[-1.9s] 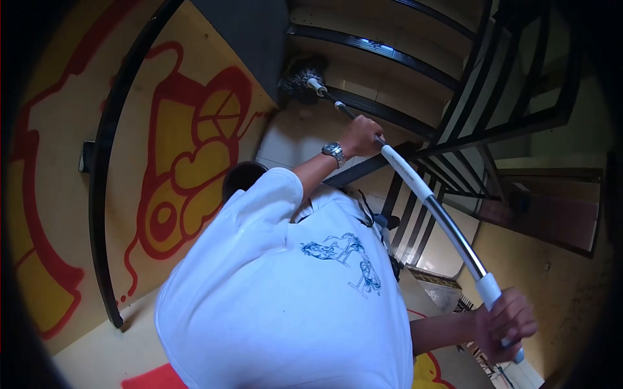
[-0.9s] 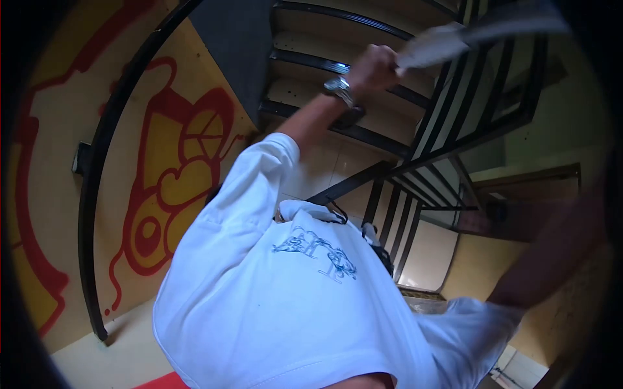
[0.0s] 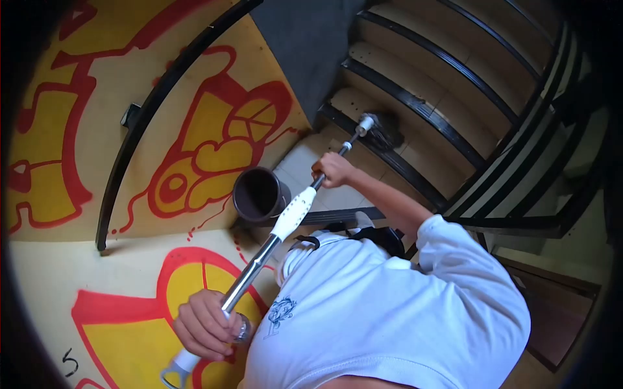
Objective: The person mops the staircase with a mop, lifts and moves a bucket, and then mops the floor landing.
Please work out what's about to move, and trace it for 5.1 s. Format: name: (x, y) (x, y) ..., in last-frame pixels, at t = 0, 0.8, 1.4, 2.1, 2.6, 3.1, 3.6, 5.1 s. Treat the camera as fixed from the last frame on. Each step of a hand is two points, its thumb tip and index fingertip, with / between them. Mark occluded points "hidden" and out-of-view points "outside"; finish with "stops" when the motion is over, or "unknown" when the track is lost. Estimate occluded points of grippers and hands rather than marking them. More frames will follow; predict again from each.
mop with steel and white handle: (295, 212) (293, 164) (297, 192) (266, 181) (353, 210) (288, 222) (252, 220) (282, 171)
left hand: (196, 359)/(221, 354) (117, 166)/(126, 181) (129, 259)/(145, 265) (88, 292)/(103, 281) (121, 274)/(145, 252) (156, 374)/(145, 347) (140, 384)/(141, 365) (103, 232)/(125, 241)
right hand: (319, 178)/(324, 176) (340, 167)/(346, 167) (336, 172)/(341, 175) (303, 167)/(306, 164) (382, 192)/(383, 197) (315, 183)/(321, 185) (285, 179)/(289, 177) (321, 156)/(321, 151)

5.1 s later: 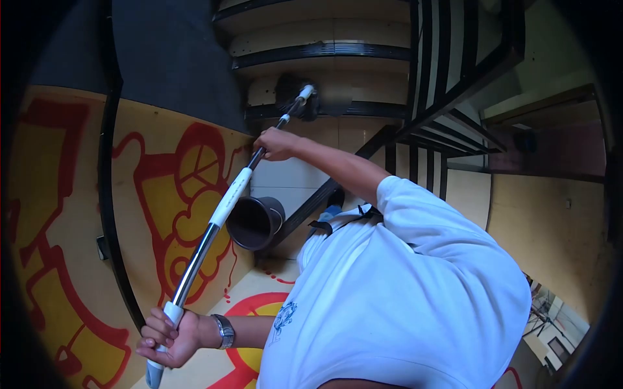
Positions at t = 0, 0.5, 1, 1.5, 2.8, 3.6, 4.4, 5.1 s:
mop with steel and white handle: (232, 195) (317, 136) (308, 148) (283, 173) (316, 166) (285, 179) (261, 196) (255, 227)
left hand: (136, 349)/(155, 344) (178, 216)/(199, 223) (187, 222)/(207, 233) (209, 343)/(218, 330) (196, 299)/(219, 302) (223, 350)/(229, 343) (202, 366)/(213, 353) outside/(227, 382)
right hand: (264, 155)/(261, 151) (351, 112)/(353, 109) (343, 123)/(342, 121) (301, 128)/(307, 130) (336, 132)/(346, 131) (295, 137)/(302, 136) (278, 156)/(287, 152) (273, 174)/(282, 170)

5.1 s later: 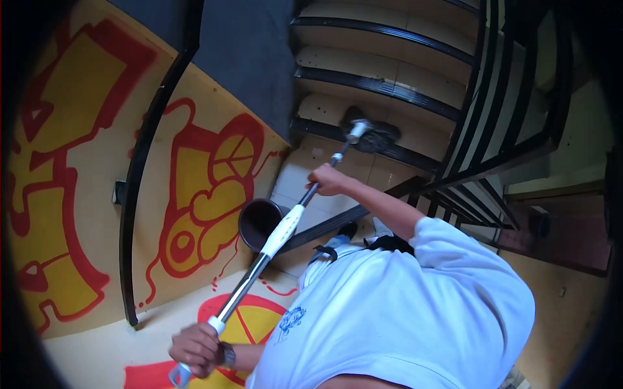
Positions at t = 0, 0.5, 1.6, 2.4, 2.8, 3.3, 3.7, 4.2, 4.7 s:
mop with steel and white handle: (283, 230) (241, 233) (250, 253) (312, 170) (331, 154) (312, 115) (314, 134) (320, 167) (374, 164)
dark plastic bucket: (265, 226) (265, 226) (265, 226) (265, 226) (266, 226) (301, 208) (354, 218) (367, 214) (413, 210)
left hand: (196, 368)/(207, 362) (173, 368)/(179, 357) (137, 361)/(136, 350) (299, 231)/(303, 235) (271, 242)/(280, 243) (291, 213)/(290, 214) (334, 198)/(329, 207) (340, 167)/(347, 163) (398, 170)/(395, 183)
right hand: (308, 188)/(317, 187) (272, 194)/(275, 190) (307, 230)/(306, 226) (354, 116)/(352, 126) (340, 93)/(350, 119) (279, 127)/(287, 133) (302, 138)/(315, 138) (324, 189)/(339, 165) (428, 232)/(420, 232)

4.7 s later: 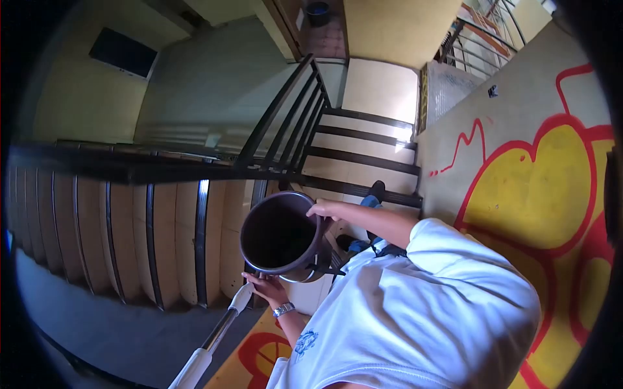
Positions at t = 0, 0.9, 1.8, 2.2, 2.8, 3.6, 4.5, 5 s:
mop with steel and white handle: (241, 297) (173, 274) (302, 191) (291, 228) (319, 231) (367, 104) (292, 186) (293, 135)
dark plastic bucket: (285, 236) (406, 80) (427, 88) (439, 103) (437, 115) (418, 65) hidden hidden
left hand: (243, 273)/(257, 269) (214, 236)/(221, 237) (250, 169)/(252, 175) (266, 217)/(265, 225) (315, 232)/(310, 237) (352, 114)/(352, 121) (282, 194)/(283, 201) (280, 142)/(286, 150)
right hand: (305, 214)/(311, 216) (418, 81)/(424, 84) (434, 97)/(434, 98) (438, 114)/(439, 118) (444, 125)/(445, 127) (410, 63)/(394, 59) (316, 115)/(313, 117) (302, 39)/(301, 44)

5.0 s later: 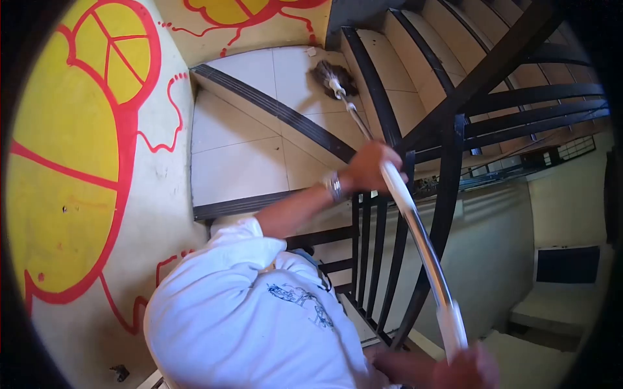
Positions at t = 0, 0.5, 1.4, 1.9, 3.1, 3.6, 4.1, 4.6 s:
mop with steel and white handle: (395, 187) (412, 263) (410, 229) (408, 212) (371, 190) (340, 129) (353, 138) (367, 149)
left hand: (403, 183)/(389, 175) (412, 225)/(399, 219) unknown
right hand: outside/(461, 381) outside unknown

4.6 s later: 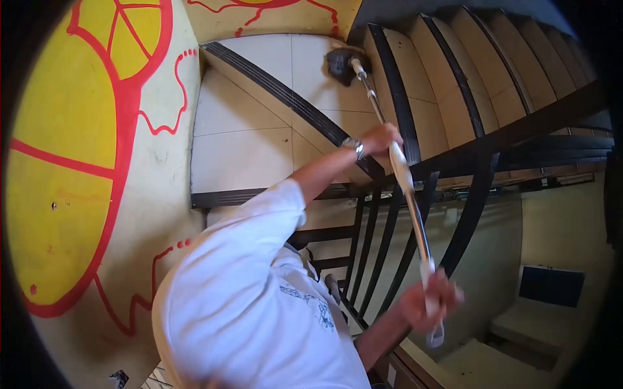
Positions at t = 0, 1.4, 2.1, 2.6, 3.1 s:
mop with steel and white handle: (401, 168) hidden (416, 194) stops
small white paper scrap: (337, 44) hidden (334, 78) (298, 130) (275, 166)

